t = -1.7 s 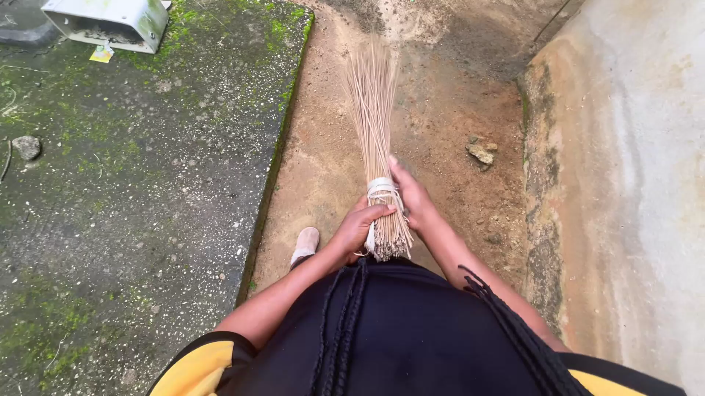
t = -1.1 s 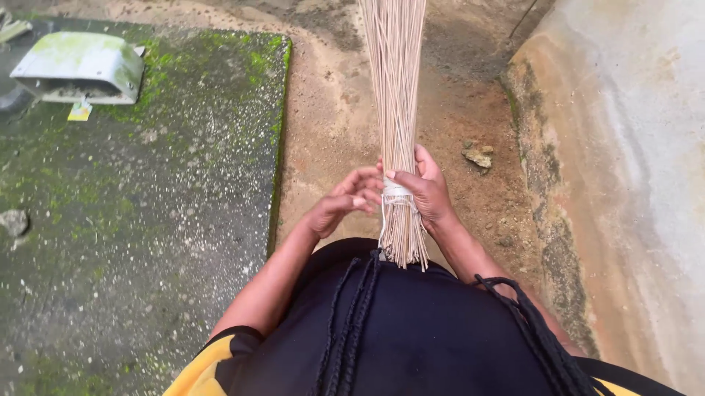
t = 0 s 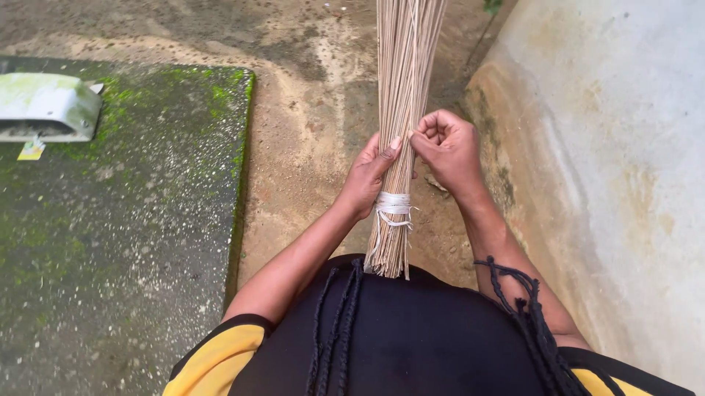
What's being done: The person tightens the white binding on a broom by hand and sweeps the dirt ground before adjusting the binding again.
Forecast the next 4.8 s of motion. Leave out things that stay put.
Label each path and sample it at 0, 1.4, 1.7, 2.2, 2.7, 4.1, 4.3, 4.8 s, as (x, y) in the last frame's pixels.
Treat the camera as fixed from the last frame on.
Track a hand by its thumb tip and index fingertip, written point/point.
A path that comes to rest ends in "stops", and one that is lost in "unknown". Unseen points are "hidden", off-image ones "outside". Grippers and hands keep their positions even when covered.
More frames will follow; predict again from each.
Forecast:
straw hand broom with white binding: (401, 123) (345, 124) (340, 121) (357, 130) (354, 132) (363, 120) stops
left hand: (396, 142)/(403, 134) (336, 119)/(347, 104) (333, 111)/(342, 99) (344, 127)/(355, 107) (342, 118)/(359, 113) (346, 106)/(360, 103) (343, 110)/(358, 109) (332, 106)/(356, 101)
right hand: (413, 130)/(420, 132) (358, 98)/(363, 105) (357, 107)/(361, 112) (373, 82)/(386, 79) (364, 73)/(363, 91) (359, 70)/(362, 61) (364, 80)/(363, 75) (380, 79)/(379, 76)

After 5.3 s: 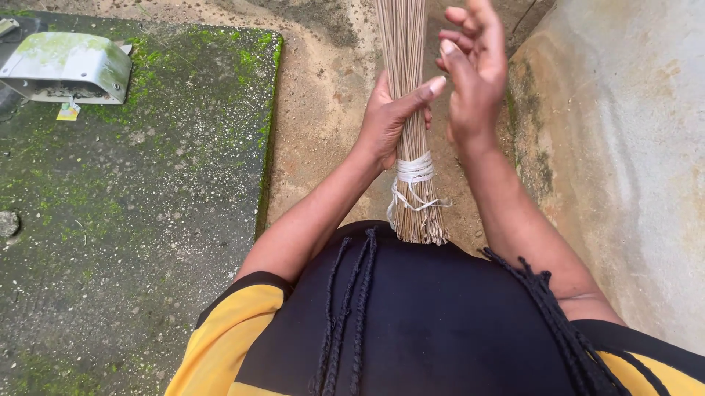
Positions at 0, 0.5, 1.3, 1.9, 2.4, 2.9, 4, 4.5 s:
straw hand broom with white binding: (409, 99) (429, 102) (434, 96) (424, 112) (389, 96) (381, 95) (414, 116) (431, 109)
left hand: (428, 82)/(413, 66) (430, 92)/(430, 87) (419, 63)/(438, 58) (430, 106)/(432, 90) (384, 72)/(387, 54) (400, 87)/(394, 60) (438, 144)/(430, 118) (444, 155)/(449, 142)
right hand: (456, 41)/outside (457, 19)/(454, 39) (480, 9)/(463, 31) (450, 72)/(453, 89) (403, 162)/(399, 146) (381, 156)/(392, 136) (473, 119)/(450, 137) (443, 85)/(419, 89)

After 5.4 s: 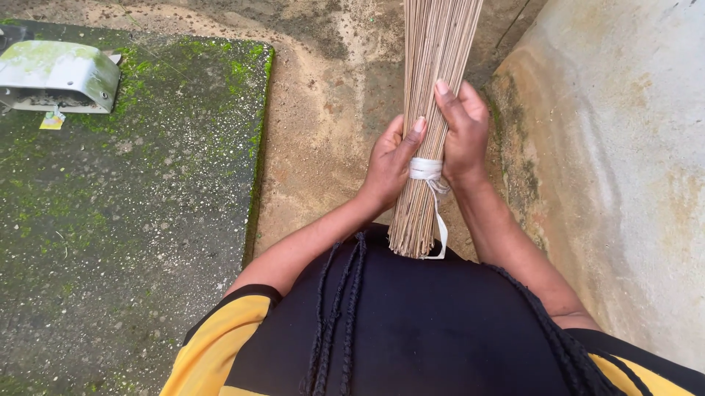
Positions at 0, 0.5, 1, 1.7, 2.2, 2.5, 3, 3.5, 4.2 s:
straw hand broom with white binding: (432, 105) (429, 109) (437, 112) (407, 129) (391, 135) (398, 147) (448, 180) (479, 190) (421, 202)
left hand: (417, 126)/(428, 125) (409, 133)/(424, 136) (420, 140)/(432, 143) (413, 186)/(415, 174) (393, 178)/(401, 176) (391, 184)/(397, 185) (442, 203)/(440, 209) (466, 224)/(459, 226) (418, 231)/(418, 234)
right hand: (445, 81)/(437, 95) (443, 62)/(436, 59) (451, 76)/(439, 72) (403, 175)/(388, 158) (388, 173)/(372, 169) (389, 178)/(374, 176) (431, 202)/(419, 200) (458, 207)/(456, 206) (398, 225)/(398, 229)

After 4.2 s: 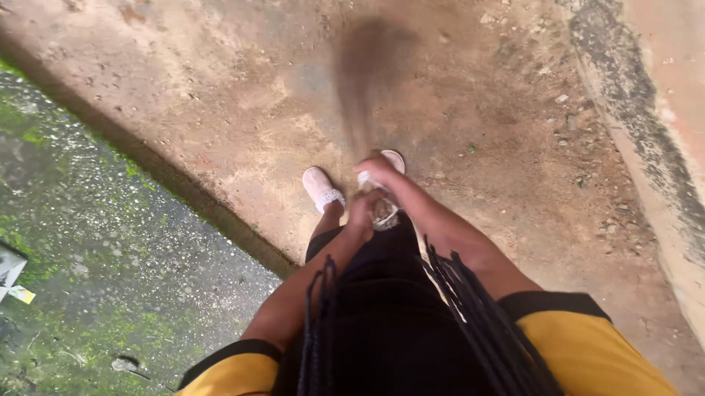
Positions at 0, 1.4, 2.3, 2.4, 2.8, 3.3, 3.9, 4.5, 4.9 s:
straw hand broom with white binding: (359, 116) (295, 117) (373, 101) (370, 94) (305, 43) outside (311, 24) (269, 191) (279, 126)
left hand: (382, 191)/(385, 187) (356, 197)/(353, 188) (351, 192)/(348, 183) (353, 180)/(355, 178) (361, 136)/(357, 128) (398, 88)/(391, 90) (351, 110)/(350, 106) (342, 189)/(334, 179) (339, 163)/(339, 152)
right hand: (356, 166)/(361, 164) (324, 175)/(331, 152) (341, 157)/(358, 148) (341, 144)/(348, 139) (332, 126)/(335, 96) (371, 65)/(385, 40) (329, 102)/(331, 74) (331, 203)/(321, 185) (313, 156)/(306, 140)

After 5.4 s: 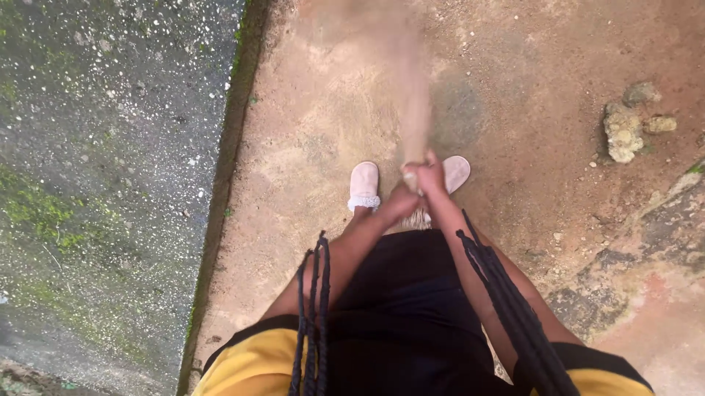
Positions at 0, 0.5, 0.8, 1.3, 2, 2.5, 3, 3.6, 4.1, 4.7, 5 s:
straw hand broom with white binding: (415, 116) (337, 150) (412, 75) (447, 103) (500, 112) (546, 126) (505, 123) (528, 130) (414, 48) outside outside
left hand: (426, 202)/(423, 186) (431, 207)/(419, 193) (424, 151)/(423, 139) (441, 191)/(442, 182) (488, 208)/(467, 176) (539, 221)/(536, 215) (521, 223)/(510, 215) (540, 241)/(531, 233) (455, 170)/(456, 150) (420, 113)/(418, 90) (427, 84)/(433, 75)
right hand: (404, 168)/(415, 152) (388, 201)/(377, 172) (403, 107)/(413, 75) (426, 153)/(435, 132) (475, 161)/(492, 136) (525, 174)/(544, 154) (501, 184)/(508, 160) (516, 198)/(524, 172) (412, 120)/(424, 99) (379, 66)/(395, 44) (415, 17)/(430, 4)

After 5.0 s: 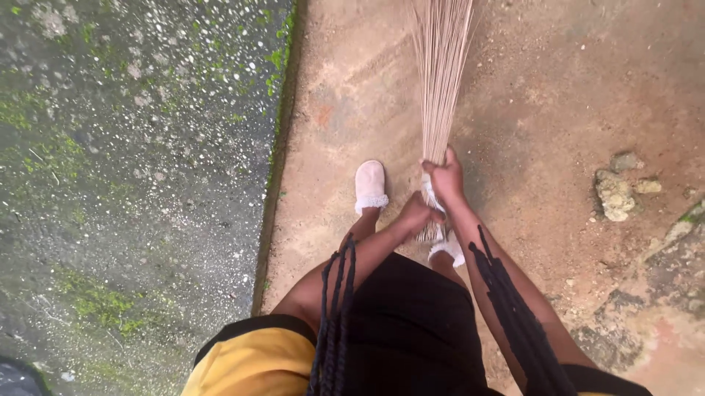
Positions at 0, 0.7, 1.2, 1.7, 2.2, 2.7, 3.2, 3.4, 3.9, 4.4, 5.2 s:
straw hand broom with white binding: (438, 112) (501, 135) (518, 152) (548, 153) (533, 195) (482, 90) (441, 54) (432, 75) (458, 46) (564, 54) (570, 46)
left hand: (440, 219)/(444, 207) (496, 250)/(489, 228) (521, 260)/(503, 232) (542, 267)/(534, 243) (461, 258)/(458, 259) (432, 183)/(430, 158) (451, 145)/(441, 128) (450, 190)/(440, 170) (478, 144)/(474, 127) (482, 158)/(476, 131) (493, 134)/(485, 133)
right hand: (423, 165)/(433, 149) (475, 193)/(480, 179) (500, 199)/(506, 184) (526, 203)/(533, 188) (470, 217)/(467, 216) (434, 145)/(451, 131) (429, 109)/(447, 85) (425, 150)/(438, 122) (446, 102)/(464, 70) (496, 107)/(511, 100) (493, 90)/(503, 84)

